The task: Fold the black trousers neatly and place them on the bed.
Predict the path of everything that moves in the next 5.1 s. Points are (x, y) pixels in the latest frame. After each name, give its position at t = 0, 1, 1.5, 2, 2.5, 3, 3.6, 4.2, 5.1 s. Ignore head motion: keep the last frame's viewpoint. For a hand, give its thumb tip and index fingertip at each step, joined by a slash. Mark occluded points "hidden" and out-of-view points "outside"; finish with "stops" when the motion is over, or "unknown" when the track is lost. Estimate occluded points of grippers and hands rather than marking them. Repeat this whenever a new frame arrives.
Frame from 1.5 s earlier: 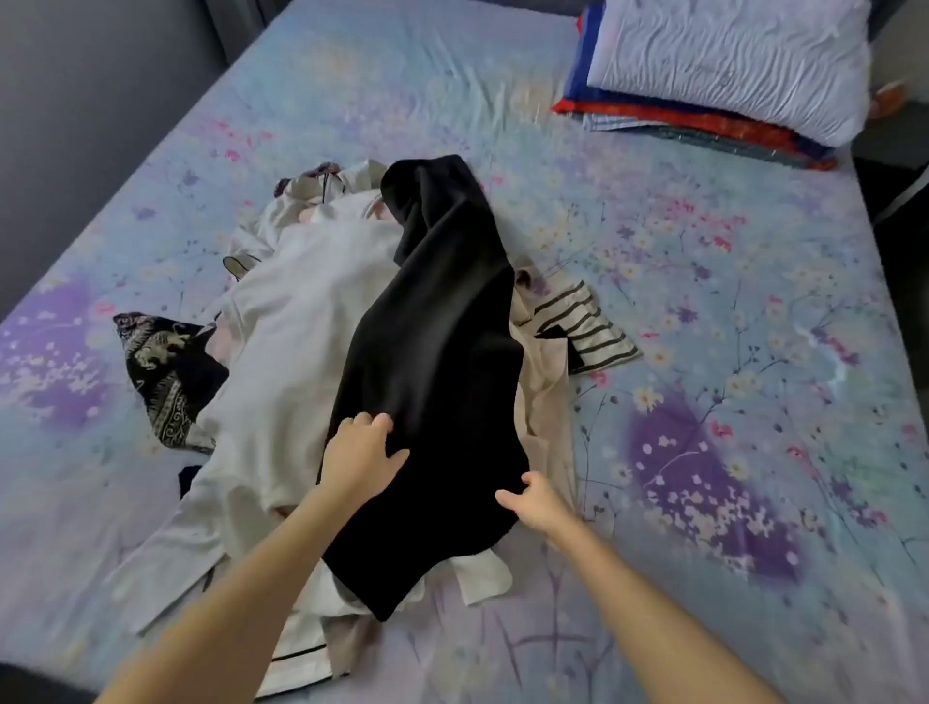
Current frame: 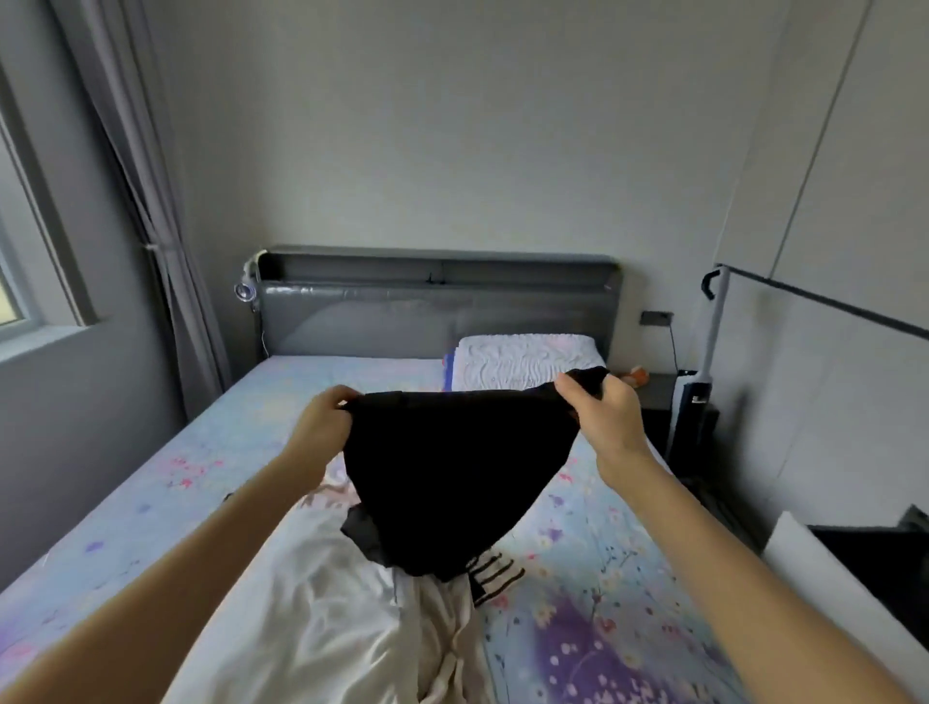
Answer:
black trousers: (453, 472) (552, 387) (628, 372) (618, 483) (585, 563) (562, 553) (684, 370) (639, 381) (651, 570)
left hand: (340, 425)/(370, 404) (455, 159)/(463, 120) (485, 46)/(492, 111) (526, 278)/(521, 286) (641, 317)/(646, 357) (620, 360)/(645, 328) (751, 64)/(694, 84) (646, 221)/(637, 221) (617, 602)/(603, 589)
right hand: (559, 374)/(566, 390) (753, 239)/(811, 249) outside (803, 286)/(793, 282) (619, 328)/(620, 344) (688, 407)/(653, 348) outside/(898, 88) (732, 219)/(726, 220) (732, 619)/(746, 641)

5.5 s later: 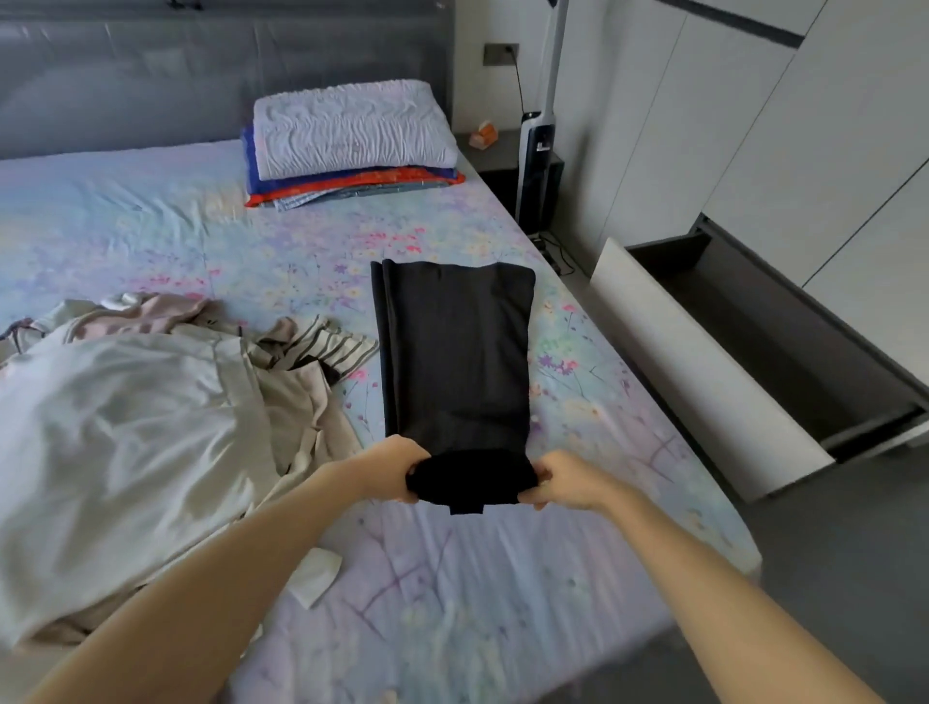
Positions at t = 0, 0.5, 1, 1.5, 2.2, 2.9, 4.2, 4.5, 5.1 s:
black trousers: (457, 377) (456, 417) (455, 382) (452, 362) (461, 358) (493, 368) (492, 403) (492, 429) (483, 449)
left hand: (411, 492)/(410, 484) (388, 503)/(405, 506) (386, 372)/(387, 378) (381, 356)/(376, 357) (390, 304)/(388, 304) (514, 295)/(507, 275) (475, 442)/(470, 447) (458, 531)/(452, 516) (453, 620)/(461, 576)
right hand: (521, 500)/(523, 500) (516, 493)/(492, 504) (409, 393)/(416, 404) (395, 402)/(403, 404) (406, 388)/(411, 383) (517, 391)/(516, 387) (483, 471)/(480, 470) (478, 477)/(478, 482) (491, 579)/(483, 584)

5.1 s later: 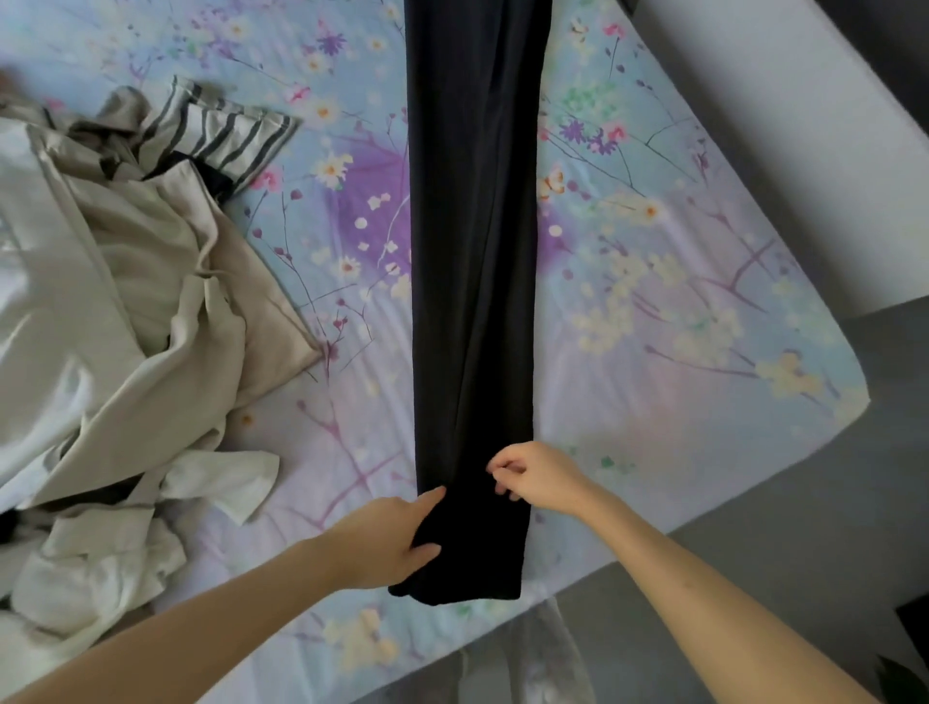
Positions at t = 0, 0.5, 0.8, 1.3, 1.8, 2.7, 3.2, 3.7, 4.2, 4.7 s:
black trousers: (473, 290) (474, 299) (475, 296) (461, 229) (462, 223) (440, 270) (438, 292) (433, 395) (427, 391) (431, 427)
left hand: (441, 534)/(451, 470) (400, 564)/(454, 505) (457, 551)/(441, 544) (420, 315)/(423, 322) (434, 407)/(455, 348) (481, 407)/(458, 352) (449, 442)/(463, 424) (404, 431)/(388, 405) (417, 511)/(425, 447) (353, 422)/(365, 409)
right hand: (494, 470)/(483, 473) (532, 508)/(503, 492) (531, 527)/(500, 532) (506, 307)/(517, 324) (515, 405)/(506, 381) (497, 337)/(505, 333) (519, 442)/(500, 435) (464, 410)/(467, 382) (529, 512)/(481, 444) (472, 375)/(460, 372)

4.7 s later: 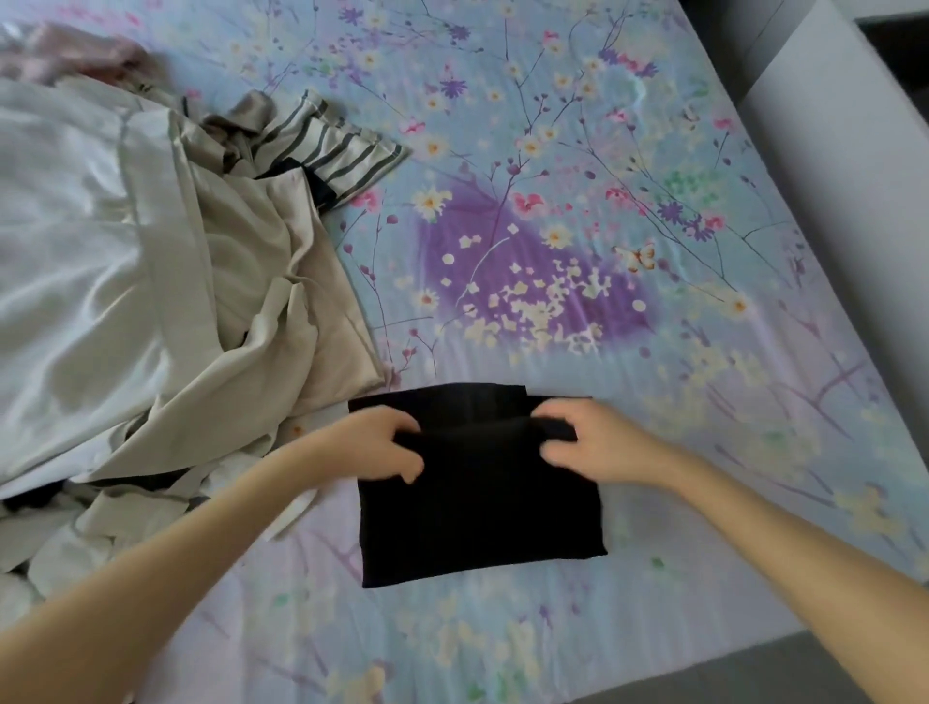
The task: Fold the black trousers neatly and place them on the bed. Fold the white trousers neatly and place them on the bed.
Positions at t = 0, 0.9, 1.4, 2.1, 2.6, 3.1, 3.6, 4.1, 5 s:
black trousers: (479, 486) (542, 339) (655, 201) (654, 189) stops
cream-white sweatshirt with deer print: (94, 276) (94, 276) (94, 276) (94, 276) (94, 276) outside outside hidden hidden
left hand: (413, 470)/(426, 458) (508, 282)/(492, 286) (617, 175)/(604, 178) (314, 225)/(320, 221) (103, 469)/(74, 404) outside outside unknown
right hand: (542, 448)/(530, 441) (580, 331)/(589, 312) (694, 185)/(712, 176) (432, 215)/(448, 212) (129, 319)/(204, 317) (138, 321)/(139, 314) outside unknown

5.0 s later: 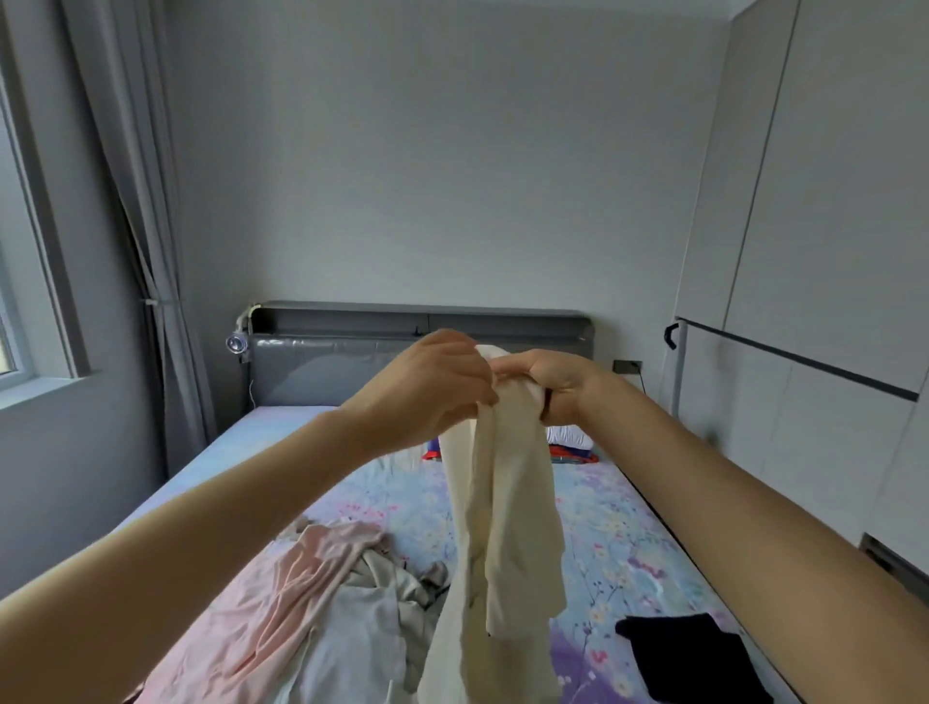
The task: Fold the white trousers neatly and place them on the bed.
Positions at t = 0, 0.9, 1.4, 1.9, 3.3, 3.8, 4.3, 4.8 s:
cream-white sweatshirt with deer print: (501, 537) (433, 503) (455, 548) (493, 606) (523, 602) (575, 594) (642, 618) (655, 651)
left hand: (489, 403)/(489, 401) (497, 221)/(499, 228) (413, 355)/(393, 368) (467, 474)/(477, 483) (508, 499)/(489, 481) (545, 547)/(545, 565) (587, 628)/(572, 626) (553, 641)/(541, 659)
right hand: (476, 376)/(467, 386) (523, 436)/(527, 425) (586, 451)/(593, 485) (538, 449)/(533, 465) (554, 423)/(548, 428) (545, 404)/(571, 405) (620, 423)/(649, 419) (678, 452)/(698, 445)

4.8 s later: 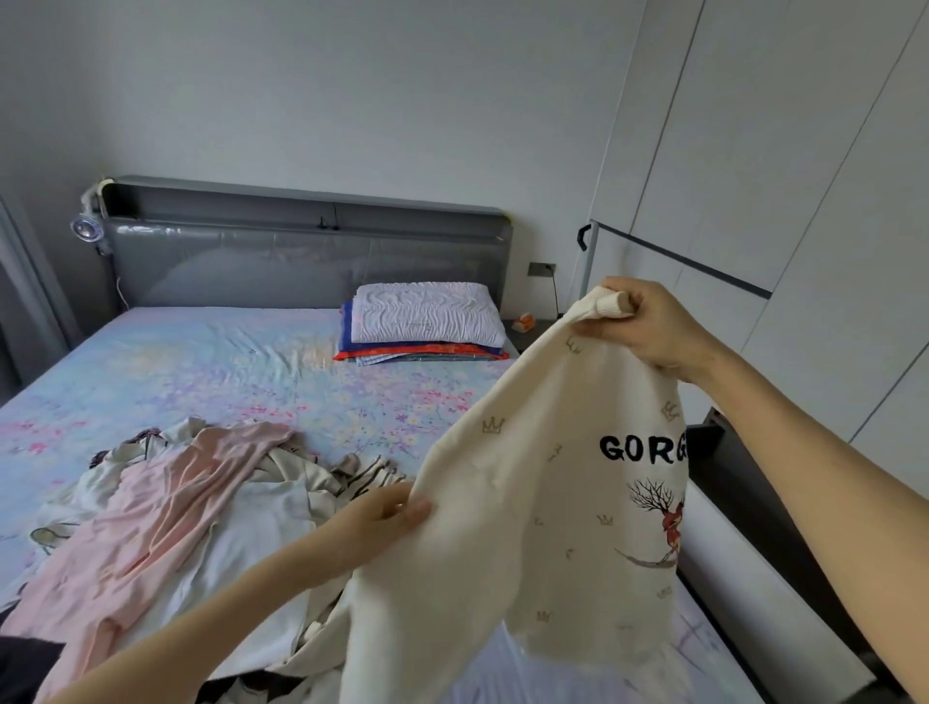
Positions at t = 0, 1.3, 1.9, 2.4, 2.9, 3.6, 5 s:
cream-white sweatshirt with deer print: (537, 508) (553, 567) (628, 494) (553, 512) (506, 406) (484, 587) (446, 556)
left hand: (439, 509)/(430, 526) (516, 568)/(518, 558) (563, 547)/(550, 543) (447, 518)/(446, 506) (380, 384)/(380, 381) (378, 623)/(385, 626) (387, 559)/(387, 561)
right hand: (568, 330)/(587, 321) (607, 427)/(607, 421) (656, 351)/(631, 344) (642, 435)/(654, 419) (561, 343)/(577, 338) (565, 605)/(550, 618) (450, 490)/(437, 504)

